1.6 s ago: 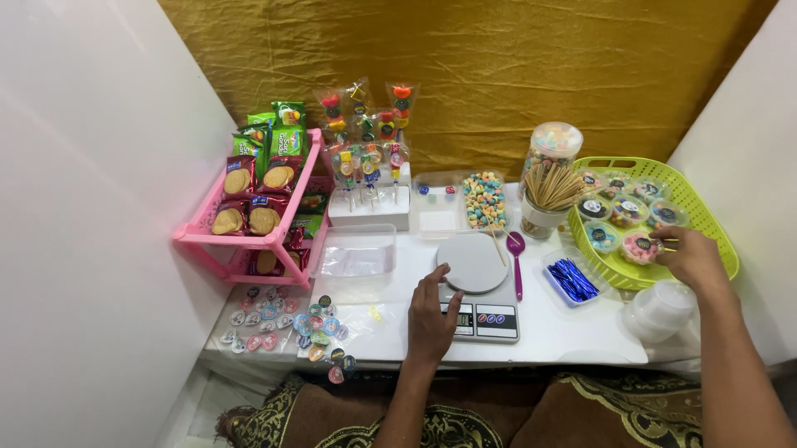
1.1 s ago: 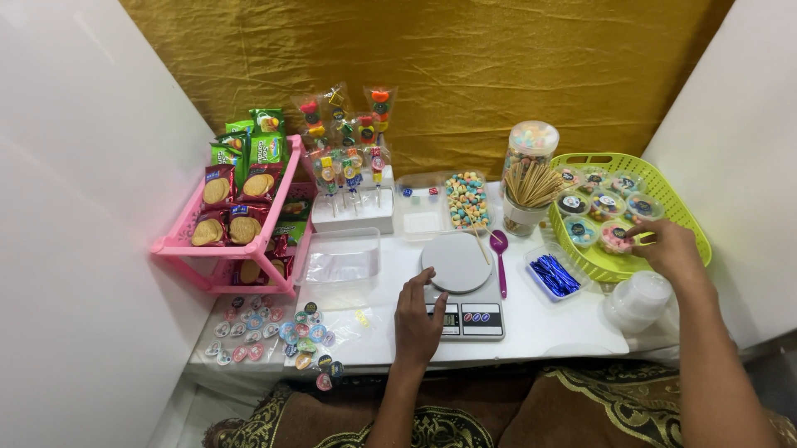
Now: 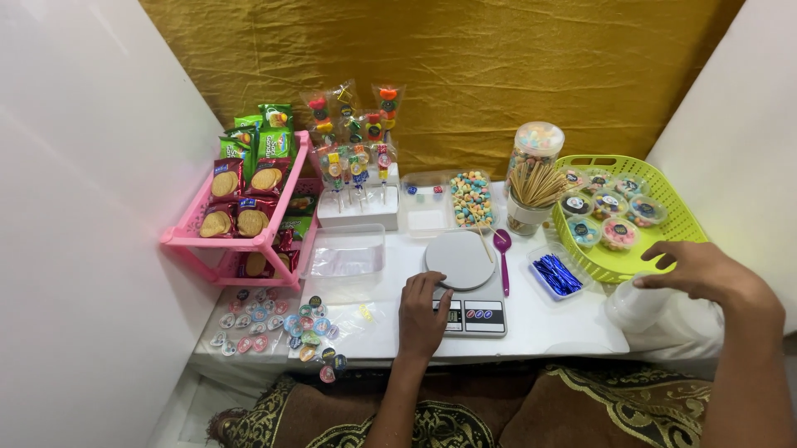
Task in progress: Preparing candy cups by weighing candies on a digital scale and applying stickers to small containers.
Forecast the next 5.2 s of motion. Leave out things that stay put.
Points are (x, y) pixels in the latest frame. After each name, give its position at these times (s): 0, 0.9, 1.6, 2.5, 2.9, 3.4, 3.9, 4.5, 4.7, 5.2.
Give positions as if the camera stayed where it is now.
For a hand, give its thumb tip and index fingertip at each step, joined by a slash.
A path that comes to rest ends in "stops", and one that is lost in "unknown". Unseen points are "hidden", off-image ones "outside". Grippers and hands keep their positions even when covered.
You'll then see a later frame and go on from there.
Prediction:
clear plastic cup with hinged lid: (648, 291) (653, 214) (482, 250) (461, 263) stops
pair of wooden skewers: (484, 244) (484, 244) hidden (488, 234) (487, 235) (494, 196) (490, 200) stops
left hand: (448, 291)/(445, 279) (445, 291)/(443, 279) (437, 283)/(414, 255) (428, 281)/(409, 260) stops
right hand: (634, 282)/(645, 259) (667, 222)/(666, 184) (494, 264)/(499, 236) (514, 248)/(484, 239) (497, 235)/(476, 232) (493, 197)/(489, 196) (482, 204)/(480, 200) stops

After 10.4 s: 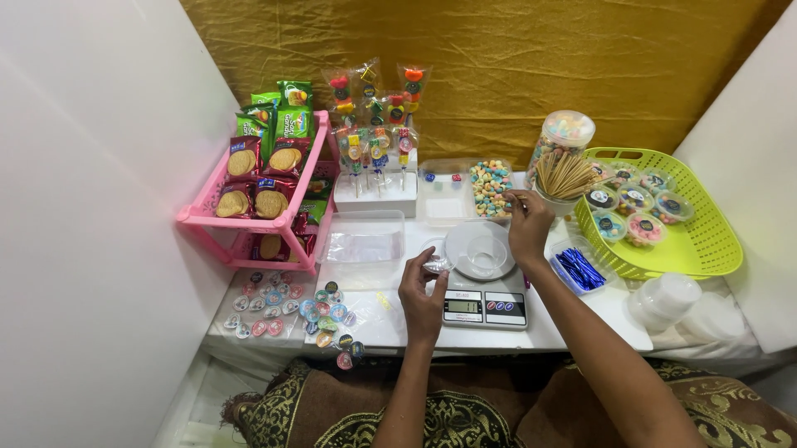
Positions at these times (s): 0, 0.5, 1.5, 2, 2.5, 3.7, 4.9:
pair of wooden skewers: (514, 198) (519, 196) (522, 197) (540, 232) (565, 232) (523, 189) (526, 190)
right hand: (510, 189)/(503, 193) (513, 185)/(505, 191) (522, 187)/(514, 195) (567, 214)/(548, 227) (593, 222)/(572, 232) (524, 180)/(512, 191) (532, 180)/(517, 191)

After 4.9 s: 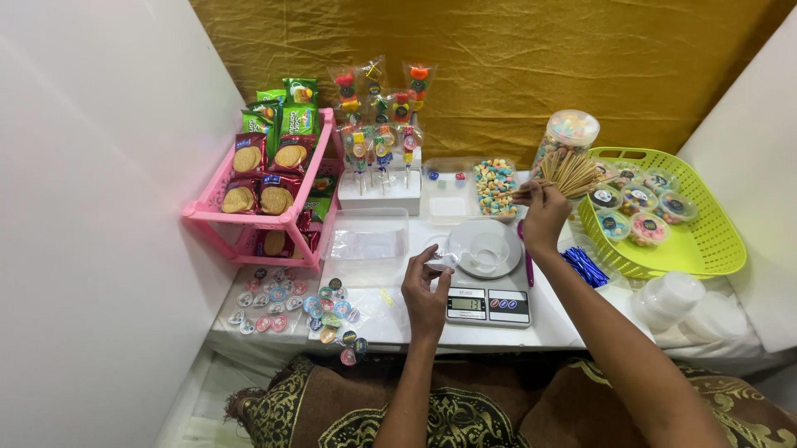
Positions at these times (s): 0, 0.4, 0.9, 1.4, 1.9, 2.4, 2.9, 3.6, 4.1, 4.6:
pair of wooden skewers: (529, 189) (543, 199) (525, 250) (546, 242) (560, 220) (527, 188) (521, 190) (529, 195) (530, 199) (518, 202)
right hand: (536, 179)/(520, 190) (569, 189)/(547, 201) (544, 243)/(528, 247) (575, 228)/(556, 236) (570, 213)/(556, 219) (519, 183)/(514, 189) (516, 180)/(513, 187) (527, 188)/(521, 189) (527, 191)/(520, 194) (509, 201)/(503, 198)

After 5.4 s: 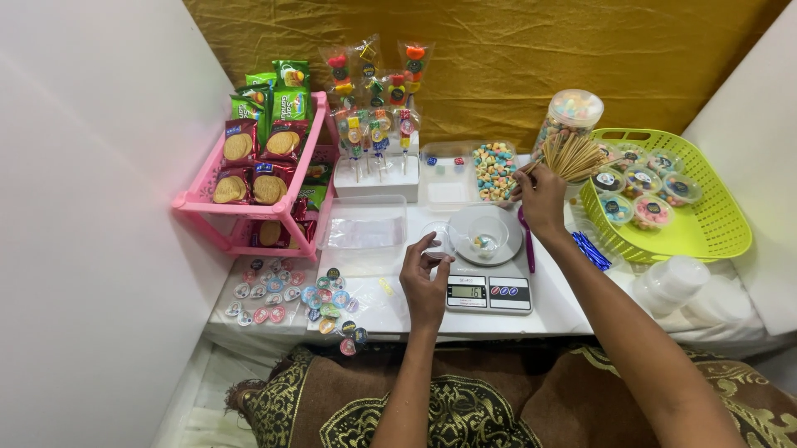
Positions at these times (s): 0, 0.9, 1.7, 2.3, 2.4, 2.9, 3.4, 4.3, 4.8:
right hand: (516, 171)/(514, 177) (509, 176)/(508, 175) (524, 181)/(518, 181) (524, 179)/(517, 182) (520, 180)/(515, 183) (519, 182)/(513, 184) (518, 169)/(511, 174) (503, 163)/(497, 163) (512, 163)/(506, 163)

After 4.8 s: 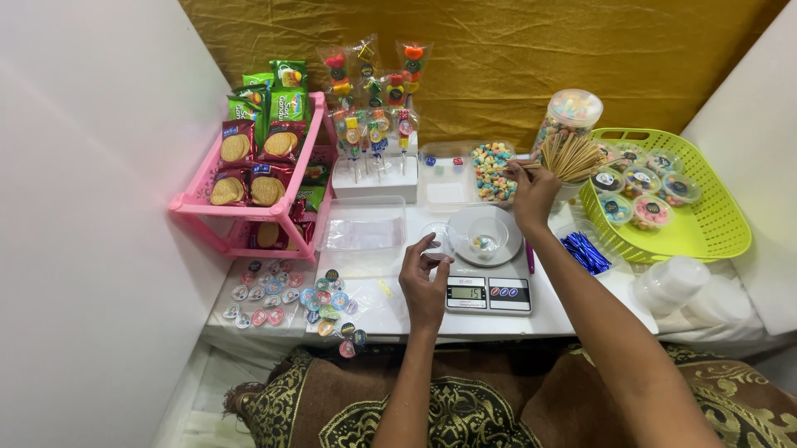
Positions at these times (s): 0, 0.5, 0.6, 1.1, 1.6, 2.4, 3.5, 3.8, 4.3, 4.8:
pair of wooden skewers: (519, 167) (531, 222) (522, 233) (532, 174) (518, 163) (533, 173) (523, 216) (535, 174) (518, 159) (518, 165)
right hand: (512, 163)/(506, 164) (530, 218)/(524, 219) (523, 230)/(516, 231) (525, 168)/(518, 171) (508, 160)/(502, 161) (528, 168)/(520, 169) (521, 203)/(523, 213) (526, 171)/(524, 174) (507, 158)/(506, 157) (506, 161)/(502, 161)

